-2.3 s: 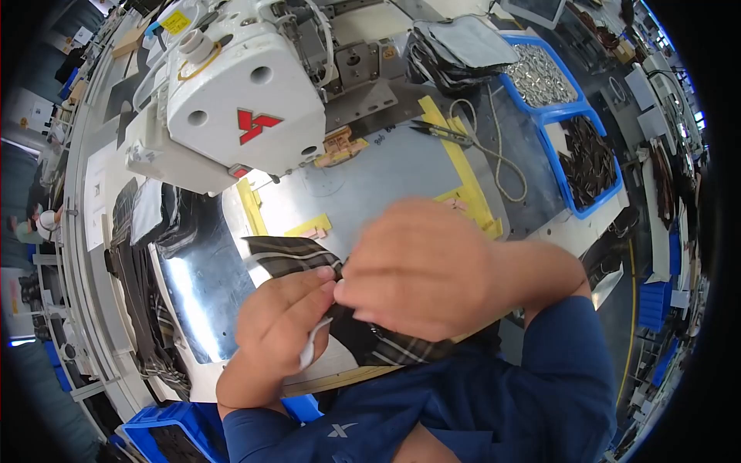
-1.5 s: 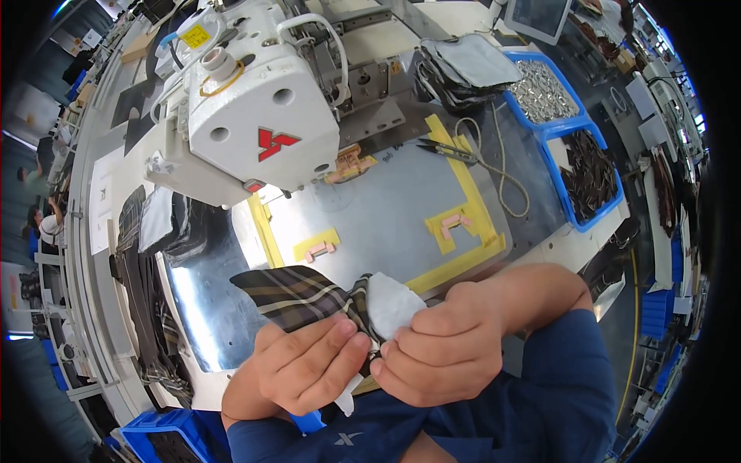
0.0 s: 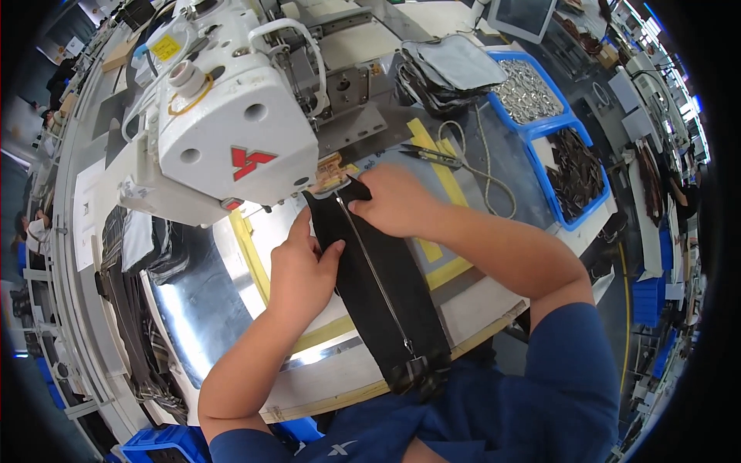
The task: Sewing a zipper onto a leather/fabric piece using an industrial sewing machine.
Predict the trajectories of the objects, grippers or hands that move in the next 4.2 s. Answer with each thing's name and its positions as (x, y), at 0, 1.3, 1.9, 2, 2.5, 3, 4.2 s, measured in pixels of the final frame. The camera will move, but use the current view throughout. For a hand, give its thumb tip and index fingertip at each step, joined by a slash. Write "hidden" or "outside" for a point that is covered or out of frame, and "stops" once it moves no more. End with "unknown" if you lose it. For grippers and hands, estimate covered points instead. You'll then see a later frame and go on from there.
small dark leather tab: hidden hidden hidden hidden hidden (553, 171) (346, 200)
left hand: (334, 247)/(310, 215) (367, 267)/(346, 209) (369, 266)/(346, 207) (370, 267)/(345, 207) (362, 274)/(331, 211) (364, 267)/(336, 207) (379, 270)/(358, 223)
right hand: (349, 204)/(365, 194) (358, 242)/(346, 210) (359, 245)/(347, 210) (359, 244)/(346, 211) (370, 230)/(378, 200) (562, 177)/(554, 168) (367, 212)/(350, 192)

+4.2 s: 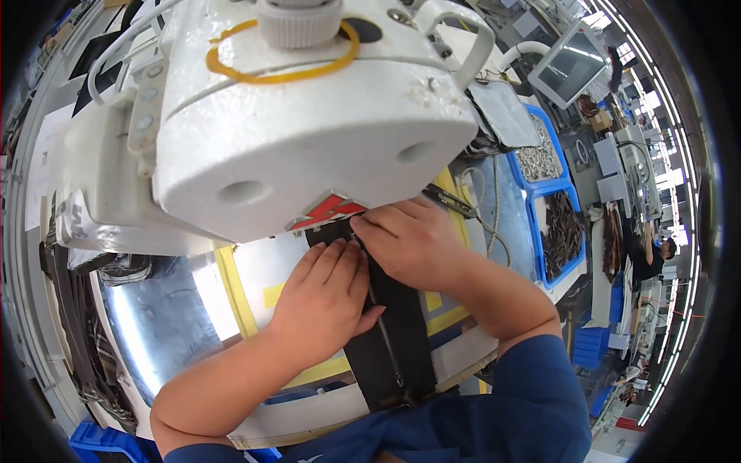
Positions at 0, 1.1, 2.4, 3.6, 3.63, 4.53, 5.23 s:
dark zipper panel with plaid lining: (380, 317) (372, 313) (347, 316) (348, 319) (348, 318) (371, 307) (375, 314)
small dark leather tab: (353, 230) (343, 229) (317, 218) (314, 226) (315, 223) (339, 225) (352, 241)
left hand: (372, 309)/(360, 257) (349, 292)/(336, 241) (329, 285)/(307, 235) (329, 297)/(308, 239) (329, 297)/(308, 238) (346, 300)/(333, 236) (358, 308)/(353, 257)
right hand: (373, 248)/(360, 222) (366, 249)/(352, 237) (355, 235)/(330, 226) (354, 240)/(326, 230) (355, 240)/(326, 230) (521, 156)/(521, 156) (452, 199)/(453, 188)

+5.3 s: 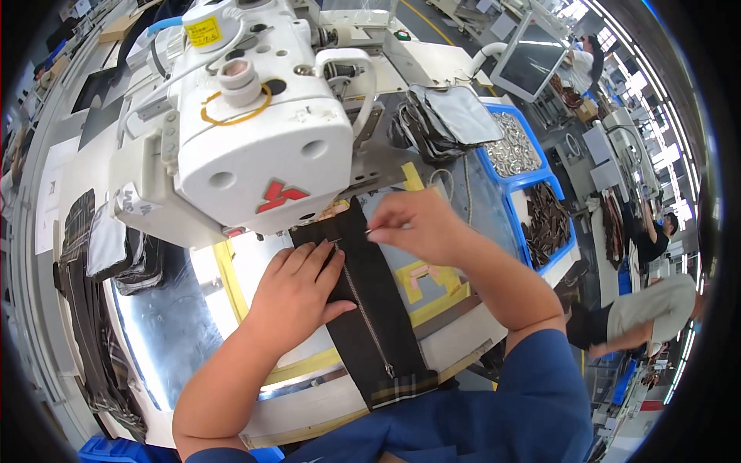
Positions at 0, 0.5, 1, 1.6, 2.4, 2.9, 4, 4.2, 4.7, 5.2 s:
dark zipper panel with plaid lining: (362, 309) (364, 310) (366, 309) (364, 306) (365, 305) (363, 305) (338, 310) stops
small silver metal ring: (369, 231) (334, 232) (333, 232) hidden hidden hidden hidden hidden hidden hidden
left hand: (347, 305)/(338, 254) (350, 305)/(332, 245) (353, 306)/(333, 251) (354, 305)/(332, 244) (355, 307)/(332, 240) (351, 303)/(330, 246) (325, 292)/(302, 242) (327, 294)/(303, 242) (321, 295)/(296, 242) (336, 305)/(298, 239)
right hand: (381, 232)/(376, 224) (346, 232)/(335, 227) (343, 235)/(341, 227) (361, 250)/(343, 229) (358, 249)/(340, 225) (356, 247)/(339, 224) (324, 244)/(319, 234) (328, 245)/(323, 236) (317, 252)/(311, 239) (319, 272)/(315, 233)

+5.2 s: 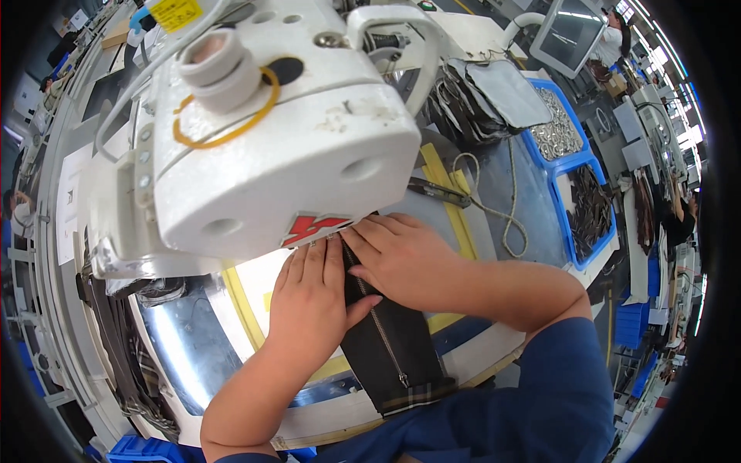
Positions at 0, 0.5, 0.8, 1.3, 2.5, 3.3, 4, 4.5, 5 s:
small pouch piece with light grey lining: (120, 285) (120, 285) (120, 285) (120, 285) (120, 285) (120, 285) (120, 285) (120, 285) (115, 255)
left hand: (374, 305)/(332, 237) (379, 320)/(325, 239) (375, 318)/(323, 237) (373, 315)/(325, 232) (373, 309)/(331, 235) (376, 314)/(325, 233) (377, 307)/(326, 232) (370, 303)/(321, 231) (142, 280)/(138, 269)
right hand: (357, 273)/(351, 230) (353, 296)/(351, 234) (351, 294)/(349, 231) (350, 295)/(350, 227) (353, 294)/(346, 226) (353, 296)/(348, 226) (355, 294)/(350, 225) (358, 291)/(350, 221) (351, 286)/(345, 218)

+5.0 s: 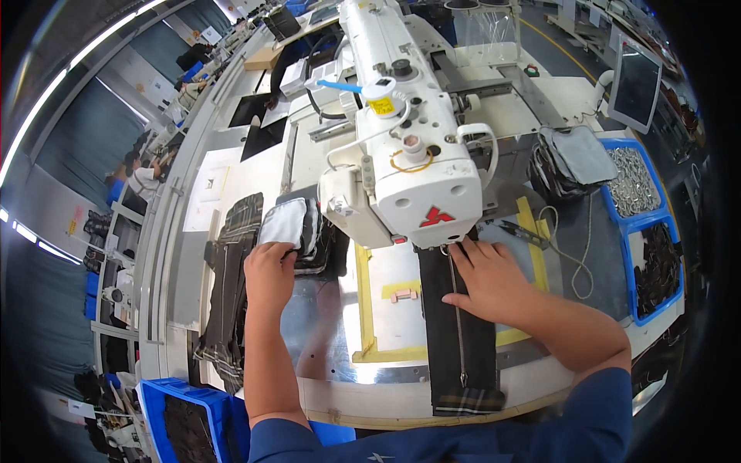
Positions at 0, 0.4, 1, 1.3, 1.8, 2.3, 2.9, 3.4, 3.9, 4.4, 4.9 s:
small pouch piece with light grey lining: (282, 226) (274, 266) (467, 308) (460, 305) (456, 300) (454, 310) (454, 313) (455, 314) (455, 315) (455, 305) (452, 280)
left hand: (287, 254)/(287, 246) (249, 287)/(248, 286) (443, 297)/(429, 270) (430, 295)/(431, 283) (435, 308)/(437, 292) (438, 310)/(438, 301) (439, 313)/(440, 305) (438, 314)/(439, 305) (439, 312)/(440, 304) (431, 282)/(426, 280) (420, 249)/(415, 236)
right hand: (449, 300)/(457, 246) (448, 299)/(452, 260) (458, 293)/(451, 273) (463, 295)/(459, 280) (467, 303)/(461, 294) (461, 309)/(457, 297) (454, 309)/(453, 301) (455, 308)/(452, 300) (455, 306)/(455, 301) (455, 276)/(460, 276) (456, 239)/(467, 239)

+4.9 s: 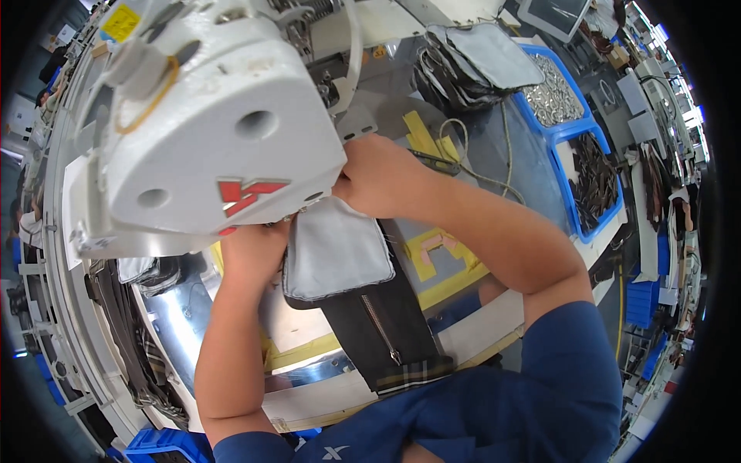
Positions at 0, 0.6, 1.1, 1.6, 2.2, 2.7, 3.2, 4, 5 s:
small pouch piece with light grey lining: (335, 249) (323, 252) (317, 250) (333, 245) (342, 238) stops
left hand: (287, 208)/(276, 193) (277, 208)/(263, 194) (273, 204)/(262, 188) (282, 207)/(271, 191) (292, 206)/(280, 189) (293, 214)/(282, 195) (290, 210)/(283, 198) (285, 252)/(271, 226) (325, 281)/(332, 237)
right hand: (328, 184)/(344, 180) (328, 184)/(338, 181) (327, 186)/(333, 180) (343, 181)/(341, 177) stops

